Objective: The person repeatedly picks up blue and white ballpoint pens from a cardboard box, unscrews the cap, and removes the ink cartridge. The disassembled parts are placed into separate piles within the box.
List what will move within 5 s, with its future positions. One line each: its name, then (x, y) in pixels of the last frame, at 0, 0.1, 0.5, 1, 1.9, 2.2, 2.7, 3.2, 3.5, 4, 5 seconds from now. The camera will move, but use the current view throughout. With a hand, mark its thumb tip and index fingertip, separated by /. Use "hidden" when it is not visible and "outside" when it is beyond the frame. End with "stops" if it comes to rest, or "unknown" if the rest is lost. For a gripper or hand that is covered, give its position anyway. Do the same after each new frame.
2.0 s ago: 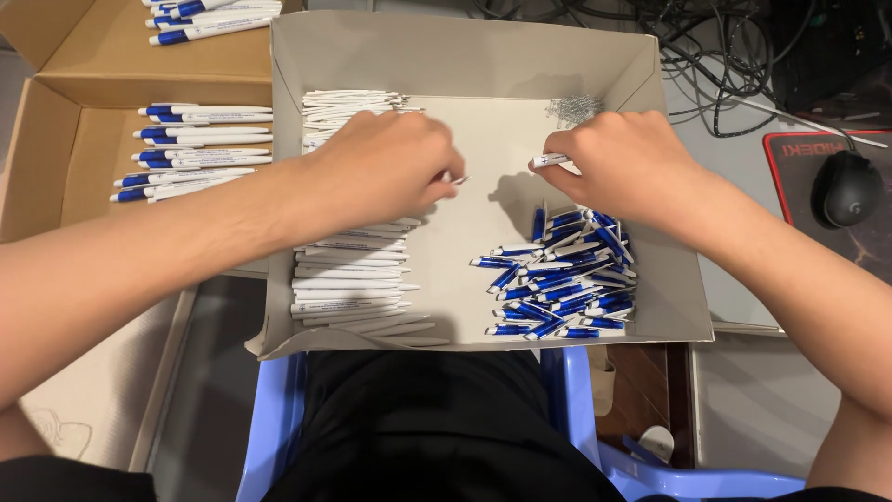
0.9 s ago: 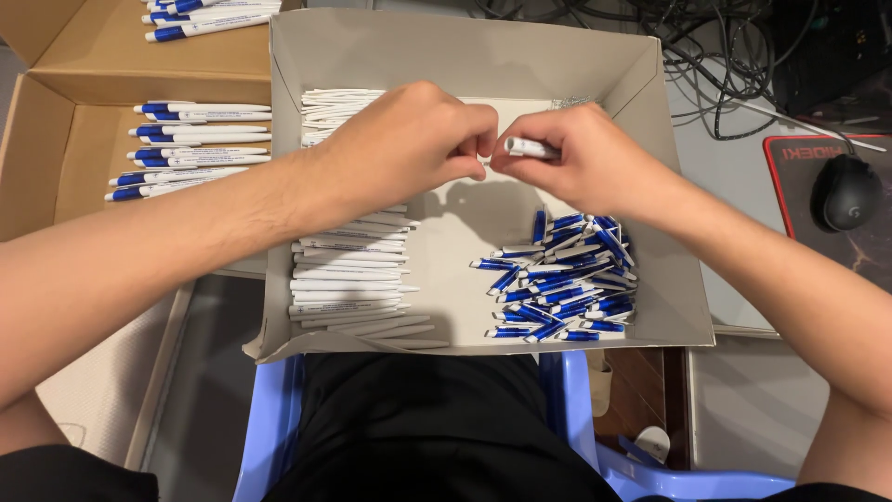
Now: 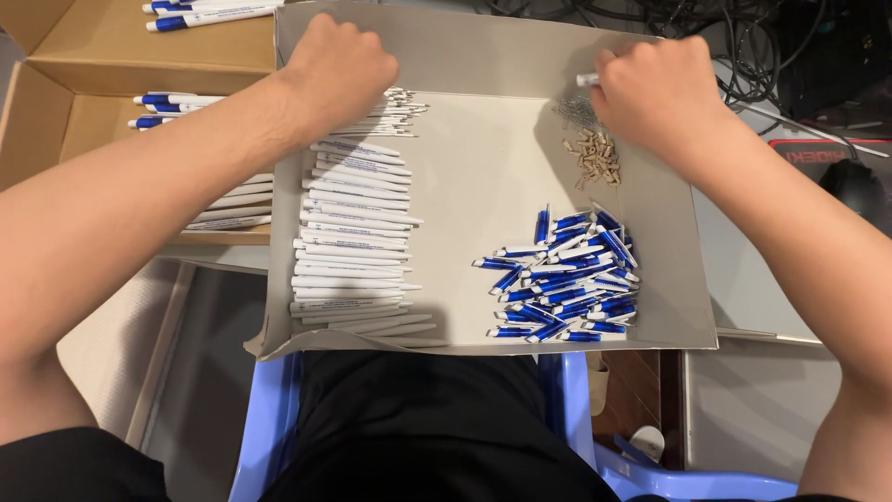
white pen barrel: (594, 79) (584, 74) (506, 171) hidden hidden hidden hidden hidden hidden hidden hidden
blue and white ballpoint pen: hidden hidden hidden hidden (215, 102) (215, 107) (206, 124) (198, 133) (178, 91) (454, 154) (533, 101)
blue and white ballpoint pen: hidden hidden hidden hidden (215, 111) (216, 117) (206, 134) (198, 138) (178, 98) (454, 167) (464, 158)
left hand: (339, 79)/(353, 97) (347, 82)/(355, 98) (470, 180)/(452, 166) (298, 201)/(292, 216) (187, 158)/(204, 91) (189, 159)/(203, 97) (185, 172)/(192, 113) (172, 137)/(183, 129) (144, 97)/(153, 86) (397, 170)/(417, 148) (448, 153)/(445, 153)
right hand: (611, 89)/(622, 84) (604, 98)/(590, 67) (498, 183)/(494, 151) (498, 203)/(487, 172) (523, 203)/(514, 191) (521, 206)/(511, 193) (522, 208)/(511, 197) (523, 207)/(513, 196) (527, 197)/(515, 188) (520, 199)/(503, 149) (586, 120)/(573, 126)

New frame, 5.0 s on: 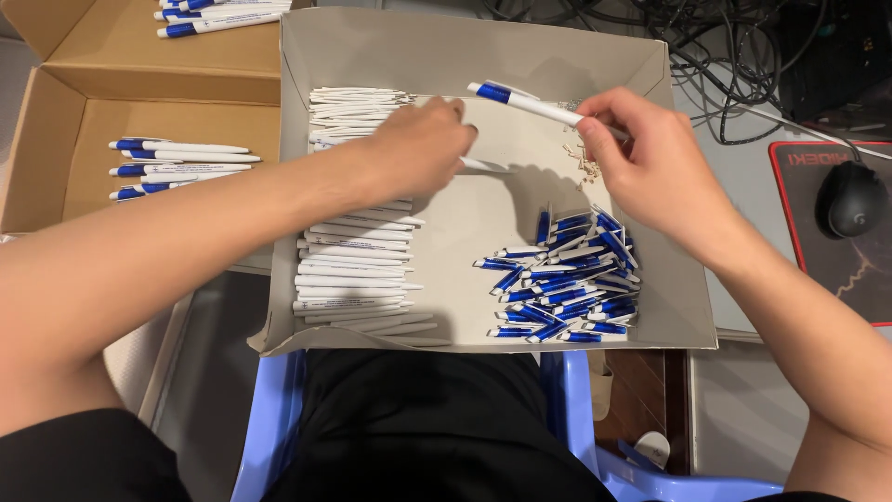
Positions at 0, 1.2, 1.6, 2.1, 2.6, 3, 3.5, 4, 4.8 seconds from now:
blue and white ballpoint pen: (534, 106) (474, 207) (476, 207) (466, 219) (473, 221) (474, 230) stops
left hand: (451, 158)/(448, 157) (441, 215)/(429, 209) (449, 217)/(428, 214) (422, 223)/(422, 217) (425, 232)/(431, 225) (430, 237)/(433, 233) (434, 241)/(432, 235) (431, 242)/(427, 239) (430, 246)/(419, 246)
right hand: (586, 125)/(573, 130) (527, 194)/(536, 224) (530, 192)/(536, 223) (516, 215)/(527, 239) (525, 221)/(531, 227) (529, 219)/(545, 241) (525, 232)/(524, 224) (515, 241)/(523, 230) (512, 231)/(522, 241)

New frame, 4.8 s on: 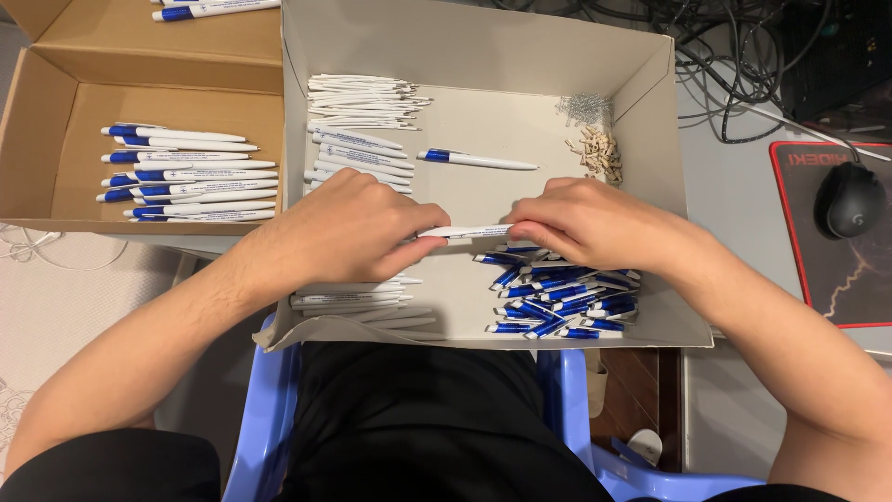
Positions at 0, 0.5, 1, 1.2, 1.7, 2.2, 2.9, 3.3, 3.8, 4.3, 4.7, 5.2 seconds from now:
blue and white ballpoint pen: (479, 231) (482, 230) (483, 232) (483, 231) (482, 233) (488, 232) (511, 220) (512, 228) (529, 202) (527, 185) (433, 218) (417, 195)
blue pen cap with white clip: hidden hidden hidden hidden hidden hidden (425, 215) (424, 235) (375, 207) (284, 189) (278, 183) (264, 182)
thin white ink cartridge: hidden hidden hidden hidden hidden hidden hidden (452, 230) (443, 196) (382, 164) (386, 150) (373, 145)
left hand: (432, 240)/(421, 240) (431, 240)/(423, 240) (431, 241)/(425, 238) (431, 240)/(427, 239) (432, 241)/(429, 239) (429, 242)/(429, 240) (428, 234)/(429, 217) (428, 234)/(431, 234) (373, 206)/(390, 201) (276, 183)/(311, 182) (287, 179)/(313, 174) (277, 175)/(300, 169)
right hand: (516, 227)/(525, 237) (514, 233)/(522, 234) (515, 239)/(525, 235) (512, 239)/(516, 234) (513, 235)/(517, 239) (516, 239)/(523, 231) (522, 229)/(523, 221) (518, 233)/(522, 227) (544, 208)/(537, 204) (544, 195)/(537, 185) (459, 221)/(449, 214) (439, 203)/(431, 197)

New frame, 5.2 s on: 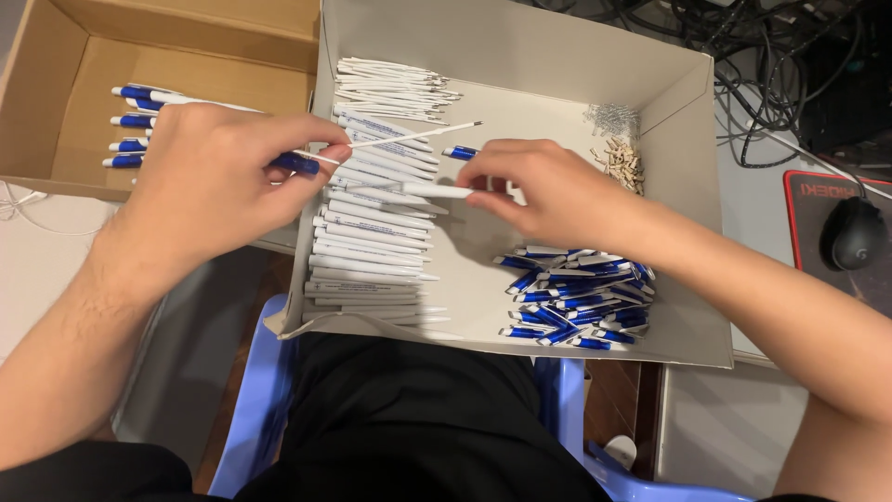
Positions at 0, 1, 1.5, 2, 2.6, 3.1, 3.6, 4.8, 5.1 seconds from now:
blue and white ballpoint pen: (449, 191) (576, 129) (380, 254) hidden hidden hidden hidden hidden hidden
blue and white ballpoint pen: (471, 155) (471, 155) (471, 155) (471, 155) (471, 155) (471, 155) (471, 155) (498, 164) (504, 151)
blue pen cap with white clip: (297, 163) (316, 154) (312, 155) (338, 163) (376, 205) (396, 172) (470, 139) (580, 274) hidden
thin white ink cartridge: (413, 135) (426, 131) (418, 129) (421, 146) (416, 83) hidden hidden hidden hidden
left hand: (311, 157)/(335, 153) (324, 150)/(352, 143) (325, 153)/(349, 145) (339, 163)/(369, 152) (390, 202)/(384, 197) (411, 179)/(403, 162) (489, 181)/(478, 122) (547, 299)/(548, 293) (574, 268)/(583, 242)
right hand: (472, 201)/(463, 194) (601, 137)/(595, 122) (385, 261)/(394, 249) (452, 155)/(458, 123) (434, 78)/(447, 83) (440, 159)/(406, 177) (517, 146)/(519, 154) (529, 182)/(541, 166) (550, 169)/(548, 156)

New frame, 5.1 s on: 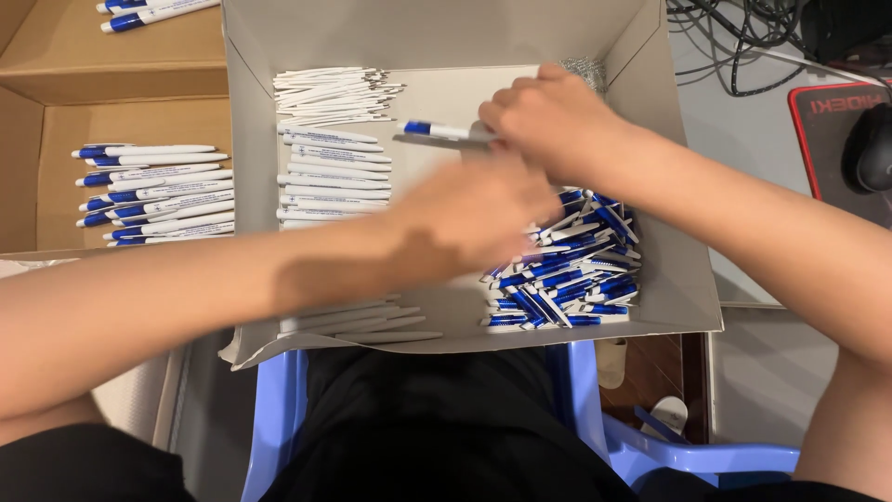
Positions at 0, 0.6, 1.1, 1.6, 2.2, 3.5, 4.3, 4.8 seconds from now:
blue and white ballpoint pen: (456, 134) (459, 176) (465, 185) (466, 179) (462, 183) (460, 192) (464, 196) (466, 199)
left hand: (530, 248)/(537, 219) (426, 199)/(422, 178) (424, 190)/(416, 181) (393, 180)/(429, 167) (441, 206)/(437, 174) (436, 202)/(418, 206) (435, 205)/(406, 212) (437, 206)/(406, 211)
right hand: (508, 143)/(505, 129) (488, 181)/(485, 182) (511, 180)/(518, 198) (507, 177)/(521, 198) (493, 184)/(503, 188) (490, 194)/(493, 194) (488, 207)/(493, 193) (486, 211)/(488, 193)

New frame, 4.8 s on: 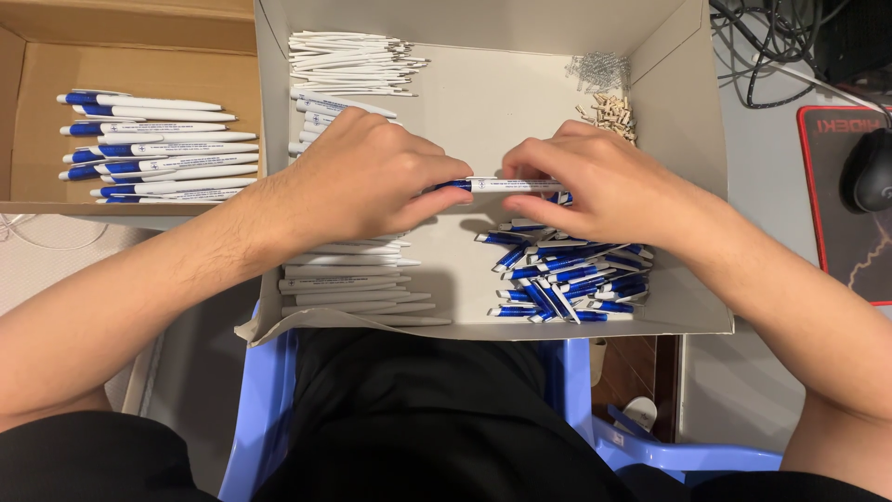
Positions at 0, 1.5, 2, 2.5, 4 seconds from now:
blue and white ballpoint pen: (493, 185) (489, 184) (489, 184) (494, 179) (535, 148)
left hand: (465, 191)/(430, 193) (464, 191)/(437, 193) (465, 191)/(439, 192) (464, 188)/(441, 190) (444, 150)/(452, 137)
right hand: (514, 200)/(515, 181) (510, 191)/(501, 182) (508, 188)/(508, 192) (507, 191)/(515, 173) (529, 161)/(518, 144)

